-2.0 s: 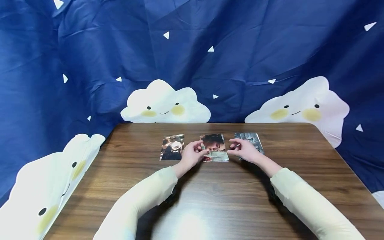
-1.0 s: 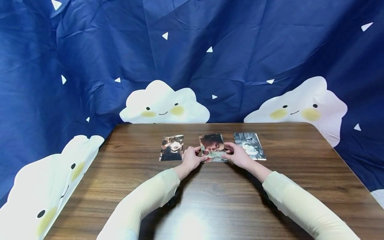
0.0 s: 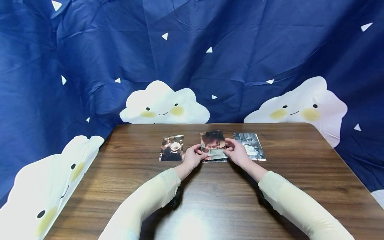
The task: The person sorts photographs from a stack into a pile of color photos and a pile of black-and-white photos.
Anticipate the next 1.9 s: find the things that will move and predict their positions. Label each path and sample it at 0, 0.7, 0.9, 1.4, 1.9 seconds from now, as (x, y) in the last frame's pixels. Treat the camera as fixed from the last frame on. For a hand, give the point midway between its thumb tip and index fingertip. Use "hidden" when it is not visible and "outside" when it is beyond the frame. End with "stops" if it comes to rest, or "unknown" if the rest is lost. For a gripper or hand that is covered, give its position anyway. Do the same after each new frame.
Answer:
color photo of a close-up face: (214, 145) (213, 144) (213, 142) (211, 141) (199, 141)
left hand: (209, 150) (208, 148) (208, 147) (205, 145) (193, 146)
right hand: (229, 145) (228, 145) (228, 144) (226, 144) (215, 143)

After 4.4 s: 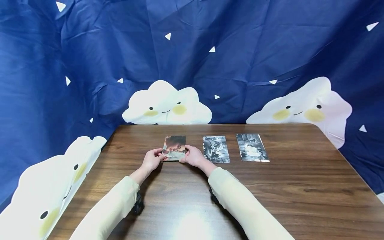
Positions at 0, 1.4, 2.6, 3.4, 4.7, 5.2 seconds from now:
left hand: (168, 153) (171, 148) (210, 155) stops
right hand: (187, 153) (204, 147) (234, 153) (232, 152) stops

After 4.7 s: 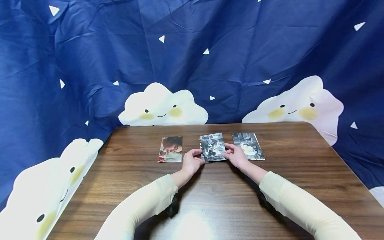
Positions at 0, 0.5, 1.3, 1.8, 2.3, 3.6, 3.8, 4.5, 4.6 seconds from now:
black-and-white photo: (213, 147) (212, 145) (220, 142) (232, 142) (243, 141) (248, 146) stops
left hand: (208, 157) (207, 156) (214, 150) (224, 150) (238, 150) (244, 155) (244, 155) (235, 148) (226, 147)
right hand: (228, 149) (227, 149) (236, 144) (247, 145) (258, 143) (263, 149) (263, 150) (252, 145) (246, 146)

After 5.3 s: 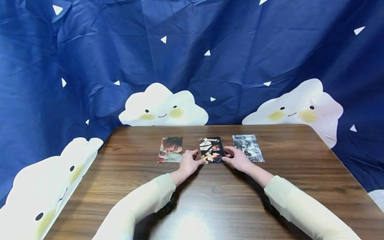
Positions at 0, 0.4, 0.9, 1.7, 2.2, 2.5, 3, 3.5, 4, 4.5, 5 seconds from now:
color photo of people on a dark background: (212, 150) (212, 150) (213, 148) (211, 144) (209, 143) (206, 143) (194, 143) (180, 142) (170, 145) (170, 148) (170, 149)
left hand: (207, 155) (208, 156) (207, 153) (205, 152) (203, 149) (199, 148) (188, 150) (174, 150) (164, 151) (163, 154) (164, 155)
right hand: (228, 152) (226, 152) (227, 151) (228, 149) (226, 148) (222, 147) (210, 147) (195, 147) (184, 149) (183, 153) (183, 153)

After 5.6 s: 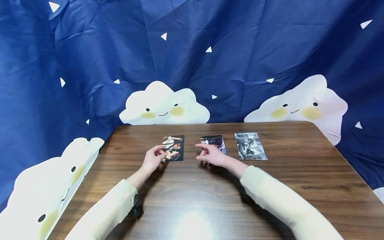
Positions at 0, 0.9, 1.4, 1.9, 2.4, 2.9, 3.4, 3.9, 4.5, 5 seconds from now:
color photo of a person in purple with a dark hat: (214, 145) (214, 145) (214, 148) (215, 148) (214, 149) (214, 147) (215, 147) (211, 144) (192, 142) (175, 143)
left hand: (170, 150) (207, 154) (210, 155) (211, 154) (210, 156) (210, 155) (209, 153) (204, 150) (185, 148) (168, 149)
right hand: (200, 151) (231, 152) (229, 153) (229, 150) (231, 150) (230, 152) (231, 151) (227, 148) (209, 146) (189, 146)

